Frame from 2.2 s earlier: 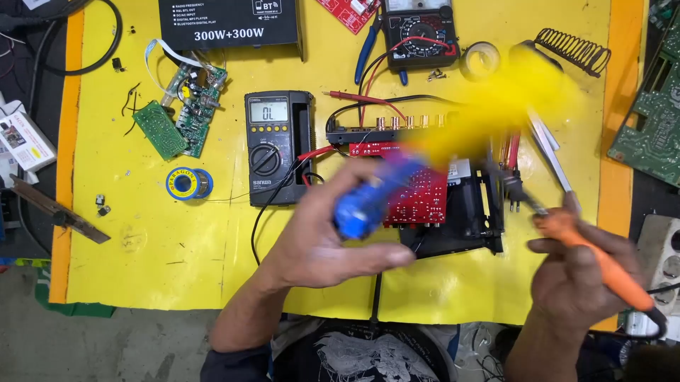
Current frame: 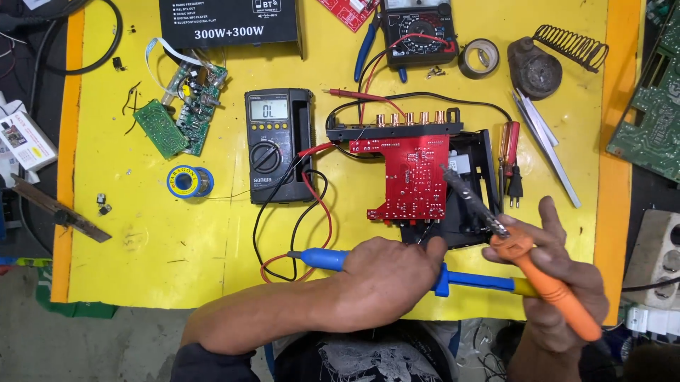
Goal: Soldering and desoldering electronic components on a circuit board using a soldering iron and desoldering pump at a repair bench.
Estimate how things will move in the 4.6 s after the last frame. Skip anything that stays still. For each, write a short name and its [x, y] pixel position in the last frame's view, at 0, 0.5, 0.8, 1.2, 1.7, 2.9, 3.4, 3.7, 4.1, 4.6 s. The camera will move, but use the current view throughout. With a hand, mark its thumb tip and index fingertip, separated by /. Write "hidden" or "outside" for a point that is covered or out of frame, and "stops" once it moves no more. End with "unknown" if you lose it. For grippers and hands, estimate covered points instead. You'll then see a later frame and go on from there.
blue and yellow desoldering pump: [438, 279] [415, 259] [273, 161] [300, 164] [303, 165] [316, 192] [431, 271] [455, 277] [318, 170] [318, 183]
orange soldering iron: [531, 271] [650, 244] [507, 222] [502, 221] [500, 222] [507, 228] [592, 265] [514, 279] [522, 227] [497, 224]
left hand: [406, 275]/[424, 261] [400, 275]/[408, 252] [267, 184]/[301, 129] [310, 188]/[321, 137] [315, 190]/[322, 137] [323, 227]/[331, 168] [399, 268]/[416, 255] [427, 269]/[444, 260] [372, 205]/[355, 139] [334, 208]/[335, 153]
right hand: [540, 274]/[542, 216] [666, 268]/[673, 233] [510, 218]/[503, 204] [502, 219]/[497, 206] [500, 220]/[498, 205] [512, 227]/[509, 213] [613, 296]/[617, 232] [531, 272]/[508, 212] [525, 226]/[522, 211] [497, 222]/[494, 206]

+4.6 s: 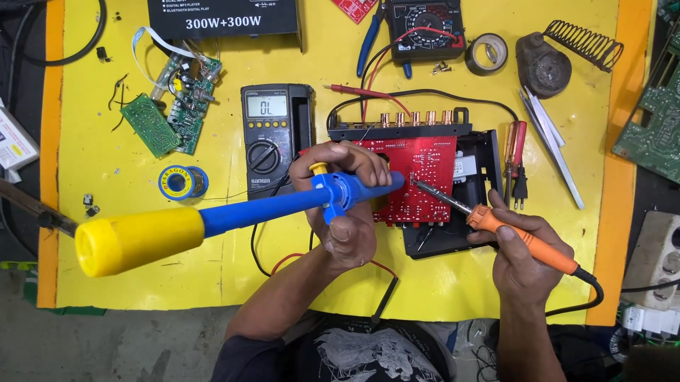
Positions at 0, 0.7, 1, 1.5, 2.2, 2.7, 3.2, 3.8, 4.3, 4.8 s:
blue and yellow desoldering pump: [321, 196] [319, 202] [323, 202] [313, 236] [471, 304] [303, 179] [316, 194] [309, 197] [319, 198] [313, 224]
orange soldering iron: [503, 230] [503, 228] [504, 228] [526, 239] [517, 292] [518, 232] [503, 229] [503, 225] [503, 225] outside
left hand: [340, 226]/[339, 161] [335, 233]/[336, 165] [342, 233]/[340, 165] [338, 281]/[325, 198] [444, 298]/[458, 283] [324, 214]/[338, 144] [328, 223]/[336, 162] [319, 224]/[321, 162] [331, 227]/[332, 163] [387, 254]/[336, 179]
right hand: [503, 228]/[499, 212] [502, 227]/[500, 211] [501, 227]/[499, 213] [534, 240]/[532, 221] [515, 333]/[516, 277] [519, 234]/[519, 215] [499, 230]/[499, 213] [498, 230]/[499, 209] [497, 230]/[499, 208] outside

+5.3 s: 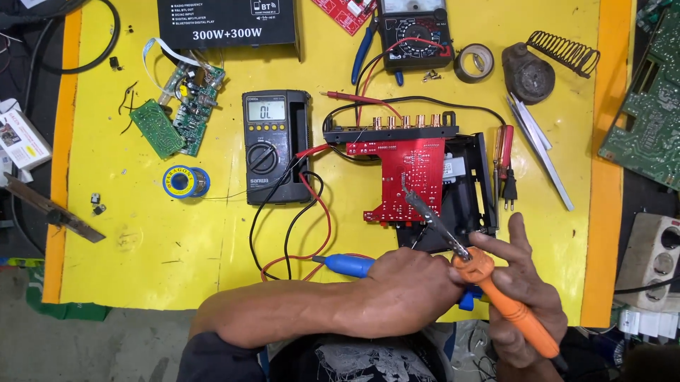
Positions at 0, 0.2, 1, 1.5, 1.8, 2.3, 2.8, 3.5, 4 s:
blue and yellow desoldering pump: [452, 289] [428, 263] [274, 207] [266, 208] [295, 163] [303, 171] [306, 174] [301, 171] [328, 179]
orange soldering iron: [494, 292] [633, 281] [488, 231] [487, 232] [488, 231] [483, 236] stops
left hand: [441, 286]/[442, 288] [399, 269]/[419, 256] [292, 222]/[301, 169] [276, 213]/[278, 167] [299, 181]/[313, 139] [312, 192]/[320, 146] [314, 195]/[322, 147] [307, 191]/[318, 144] [338, 201]/[344, 155]
right hand: [507, 307]/[501, 251] [628, 330]/[633, 286] [487, 232]/[485, 220] [486, 232]/[486, 218] [487, 233]/[487, 220] [478, 238]/[481, 222] stops

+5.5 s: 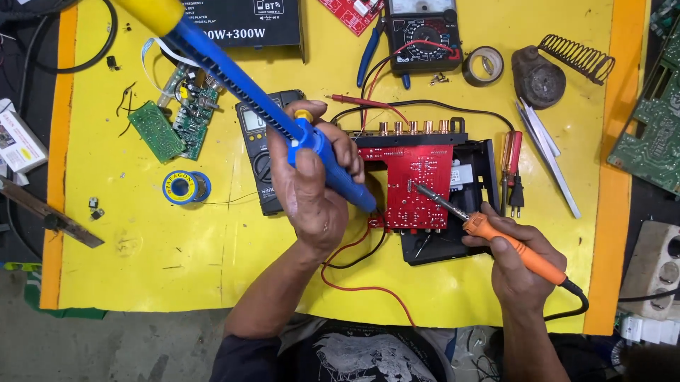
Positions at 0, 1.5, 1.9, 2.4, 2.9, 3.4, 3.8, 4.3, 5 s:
blue and yellow desoldering pump: [297, 138] [308, 167] [306, 169] [237, 220] [447, 290] [373, 201] [278, 178] [299, 218] [306, 221]
orange soldering iron: [497, 238] [496, 227] [495, 227] [574, 265] [530, 295] [617, 272] [487, 267] [453, 254] [458, 269]
left hand: [304, 153]/[315, 116] [310, 198]/[328, 143] [306, 200]/[325, 144] [254, 282]/[261, 173] [423, 289]/[436, 282] [395, 240]/[383, 210] [310, 194]/[310, 165] [314, 229]/[315, 191] [326, 227]/[327, 192]
right hand: [494, 241]/[494, 224] [491, 238]/[493, 213] [491, 236]/[491, 213] [578, 279]/[582, 253] [537, 301]/[541, 238] [618, 290]/[635, 262] [482, 270]/[491, 252] [427, 264]/[441, 244] [437, 276]/[446, 261]

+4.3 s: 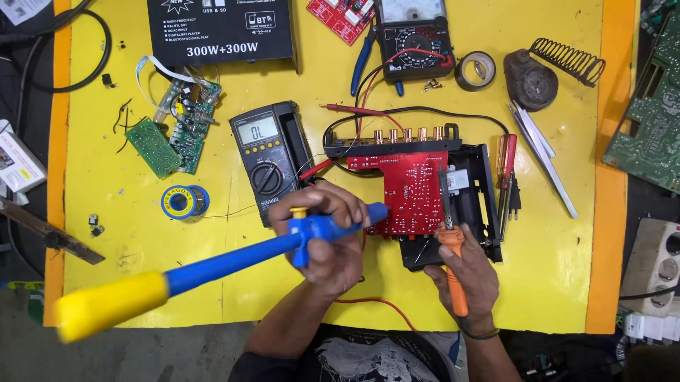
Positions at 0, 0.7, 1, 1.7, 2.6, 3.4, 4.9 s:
blue and yellow desoldering pump: [297, 240] [303, 243] [307, 241] [304, 233] [206, 192] [214, 175] [214, 175]
orange soldering iron: [453, 260] [457, 275] [461, 282] [461, 285] [679, 153] [671, 129] [633, 120]
red-handled screwdriver: [509, 164] [509, 164] [509, 164] [509, 164] [509, 164] [509, 164] [581, 314]
left hand: [313, 248]/[312, 208] [325, 244]/[325, 208] [328, 241]/[328, 207] [326, 240]/[322, 199] [225, 203]/[178, 172] [440, 220]/[386, 175] [406, 240]/[402, 163]
right hand: [427, 270]/[440, 250] [438, 282]/[445, 268] [453, 286]/[456, 276] [454, 289]/[455, 278] outside/[675, 132] [668, 113]/[665, 111] [583, 325]/[638, 322]

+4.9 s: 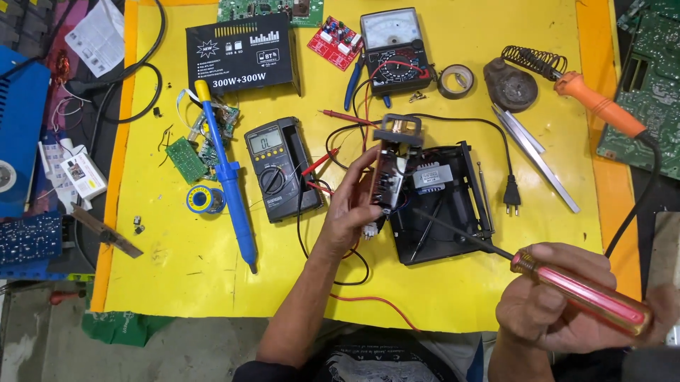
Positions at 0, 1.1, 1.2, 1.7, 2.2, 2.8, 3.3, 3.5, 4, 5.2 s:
red amplifier circuit board with black connector panel: [389, 175] [388, 168] [387, 169] [371, 171] [369, 185] [390, 182] [392, 184] [400, 186] [394, 182] [402, 183]
red-handled screwdriver: [558, 281] [427, 182] [426, 180] [460, 220] [440, 224] [454, 192] [519, 200] [567, 294] [465, 283] [420, 276]
left hand: [377, 210]/[378, 150] [364, 195]/[374, 150] [365, 196]/[374, 152] [363, 202]/[350, 144] [390, 224]/[354, 192] [379, 210]/[381, 187] [392, 180]/[391, 155] [396, 189]/[386, 171] [388, 180]/[388, 160] [394, 175]/[384, 165]
right hand: [555, 289]/[603, 276] [413, 191]/[450, 167] [412, 191]/[448, 164] [433, 221]/[444, 188] [405, 243]/[411, 211] [430, 215]/[420, 185] [478, 203]/[476, 180] [582, 326]/[571, 252] [464, 291]/[477, 275] [423, 266]/[401, 256]

